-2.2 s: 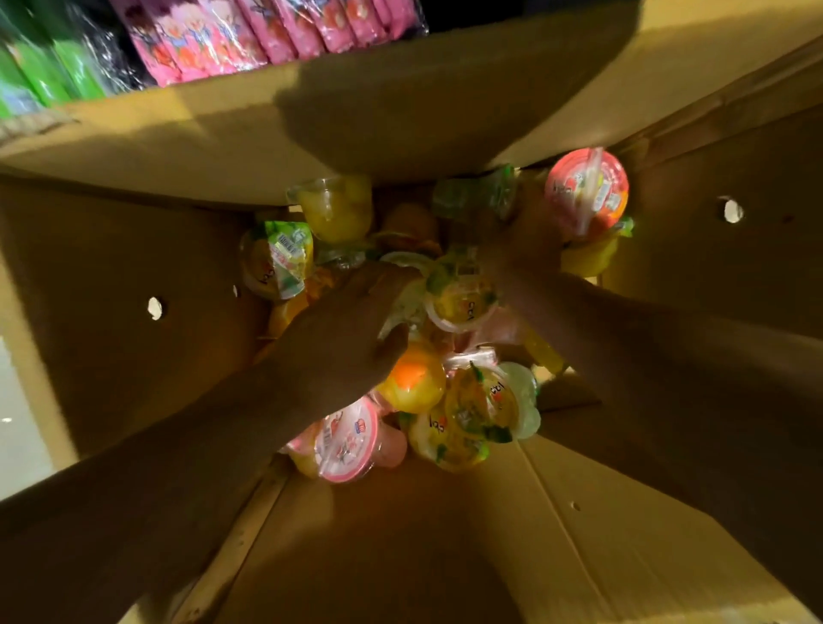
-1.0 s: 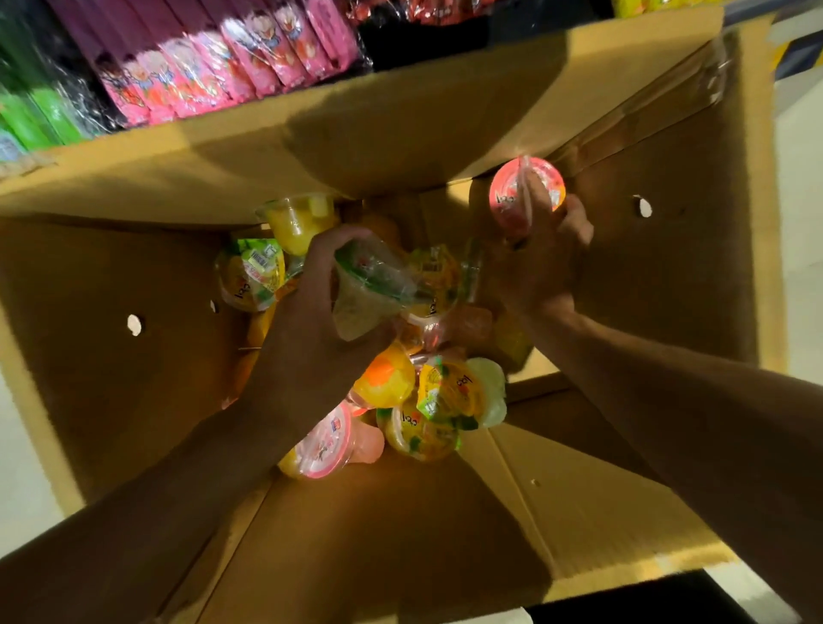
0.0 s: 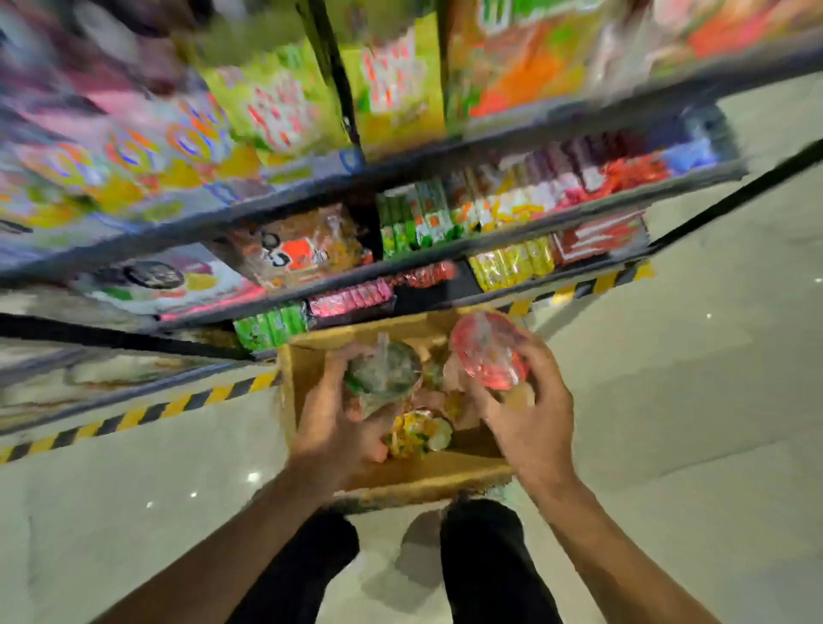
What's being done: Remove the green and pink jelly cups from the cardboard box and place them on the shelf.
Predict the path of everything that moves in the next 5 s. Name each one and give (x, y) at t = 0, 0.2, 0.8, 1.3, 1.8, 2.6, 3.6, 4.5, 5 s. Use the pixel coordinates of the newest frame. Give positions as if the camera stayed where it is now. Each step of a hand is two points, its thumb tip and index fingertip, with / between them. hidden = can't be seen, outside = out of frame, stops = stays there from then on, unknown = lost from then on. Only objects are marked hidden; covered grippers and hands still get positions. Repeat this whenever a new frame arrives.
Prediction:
green-lidded jelly cup: (382, 376) (309, 333) hidden hidden hidden hidden hidden hidden hidden
pink jelly cup with red lid: (486, 354) (562, 293) hidden hidden hidden hidden hidden hidden hidden
left hand: (398, 410)/(377, 357) (334, 394)/(279, 289) unknown
right hand: (455, 380)/(492, 333) (515, 370)/(586, 236) unknown

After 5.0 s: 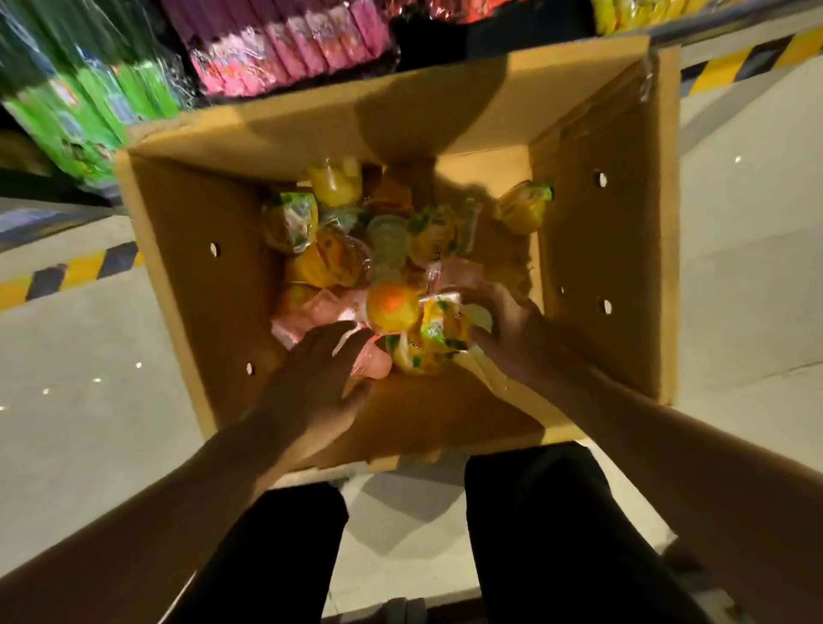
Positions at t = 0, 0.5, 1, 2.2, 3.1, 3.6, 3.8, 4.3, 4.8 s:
green-lidded jelly cup: (387, 244) (387, 244) (387, 244) (438, 229) hidden hidden hidden hidden hidden
pink jelly cup with red lid: (453, 277) (453, 277) (465, 275) (629, 266) hidden hidden hidden hidden hidden
left hand: (370, 376)/(369, 330) (389, 306)/(389, 271) (386, 300)/(381, 270) (478, 298)/(411, 187) unknown
right hand: (459, 326)/(475, 293) (450, 278)/(455, 270) (467, 299)/(467, 233) (601, 326)/(697, 218) unknown

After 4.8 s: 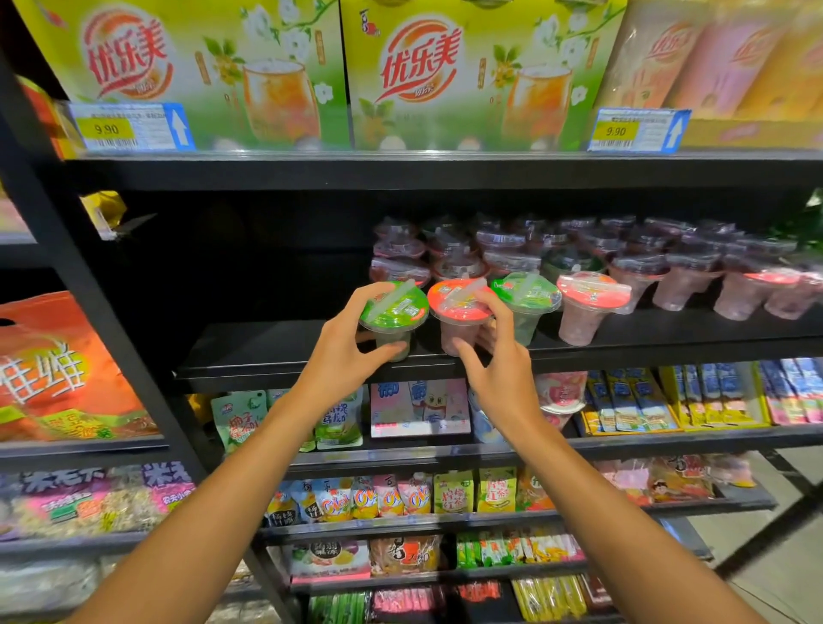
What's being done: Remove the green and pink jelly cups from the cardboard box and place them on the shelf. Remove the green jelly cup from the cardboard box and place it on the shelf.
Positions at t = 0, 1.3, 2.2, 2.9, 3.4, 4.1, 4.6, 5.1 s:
left hand: (406, 347)/(394, 287) (405, 343)/(389, 279) (395, 559)/(407, 516) outside unknown
right hand: (459, 345)/(481, 293) (453, 344)/(479, 284) (485, 572)/(481, 541) outside unknown

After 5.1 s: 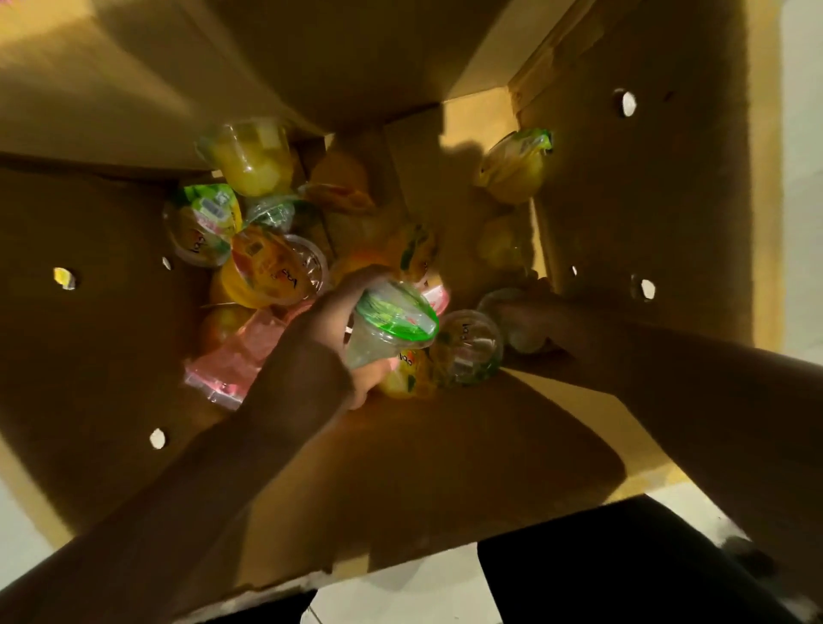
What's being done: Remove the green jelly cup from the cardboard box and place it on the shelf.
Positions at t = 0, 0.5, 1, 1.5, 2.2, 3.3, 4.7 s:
green-lidded jelly cup: (388, 323) (372, 391) hidden hidden hidden hidden hidden
green-lidded jelly cup: (517, 319) (583, 361) hidden hidden hidden hidden hidden
left hand: (390, 365)/(392, 277) (419, 520)/(384, 282) unknown
right hand: (484, 347)/(493, 309) (581, 358)/(647, 275) unknown

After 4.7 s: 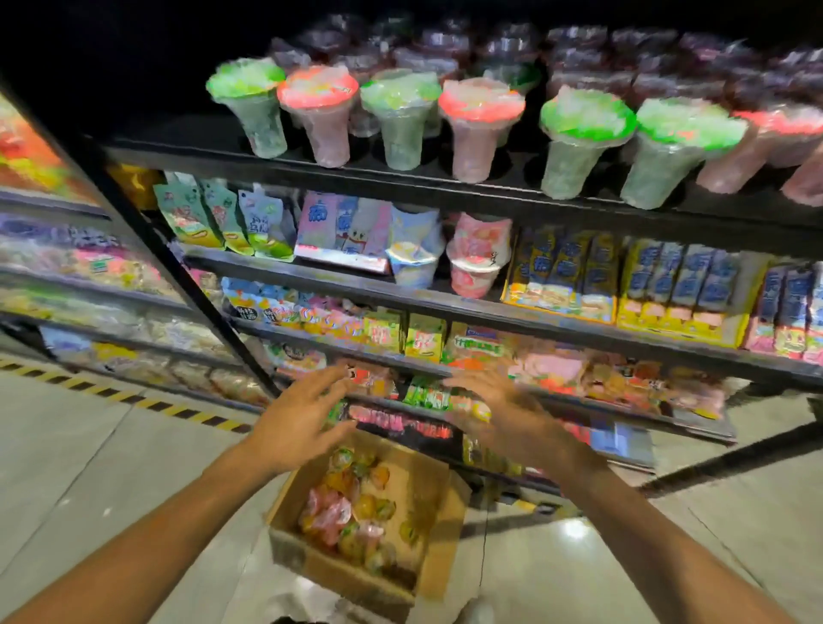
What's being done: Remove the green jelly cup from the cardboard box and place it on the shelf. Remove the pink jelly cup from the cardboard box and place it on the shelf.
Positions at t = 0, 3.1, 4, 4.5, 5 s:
pink jelly cup with pink-and-white lid: (315, 511) (326, 489) (276, 398) (261, 310) (669, 270)
pink jelly cup with pink-and-white lid: hidden (368, 512) (329, 433) (336, 371) outside
left hand: (356, 419)/(353, 387) (336, 490)/(325, 481) (279, 417)/(283, 374) (269, 339)/(270, 271) (665, 302)/(708, 210)
right hand: (446, 413)/(445, 384) (364, 521)/(375, 506) (337, 446)/(368, 411) (362, 395)/(392, 332) (785, 353)/outside

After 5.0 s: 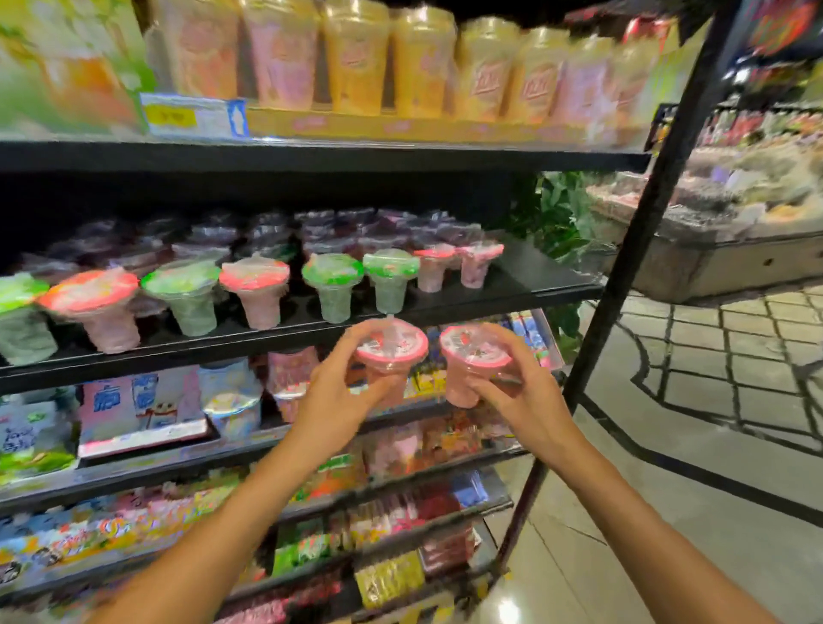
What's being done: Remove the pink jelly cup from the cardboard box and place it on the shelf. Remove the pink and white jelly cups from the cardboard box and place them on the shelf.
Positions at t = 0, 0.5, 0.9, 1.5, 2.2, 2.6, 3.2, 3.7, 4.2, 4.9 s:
pink jelly cup with pink-and-white lid: (390, 360) (475, 250) (431, 207) (342, 215) (339, 217) (340, 216) (341, 217) (340, 221) hidden hidden
pink jelly cup with pink-and-white lid: (472, 362) (518, 248) (466, 214) (396, 217) (397, 217) (397, 216) (398, 216) (400, 218) hidden hidden
left hand: (400, 379)/(391, 324) (466, 272)/(466, 225) (427, 227)/(417, 184) (339, 239)/(330, 195) (333, 238)/(324, 191) (336, 245)/(320, 190) (337, 250)/(311, 189) (242, 387)/(233, 356) outside outside
right hand: (472, 382)/(479, 332) (516, 267)/(523, 224) (469, 234)/(474, 188) (397, 232)/(403, 181) (394, 241)/(406, 180) (394, 243)/(407, 181) (399, 244)/(415, 181) (380, 354)/(370, 337) outside/(224, 613) outside

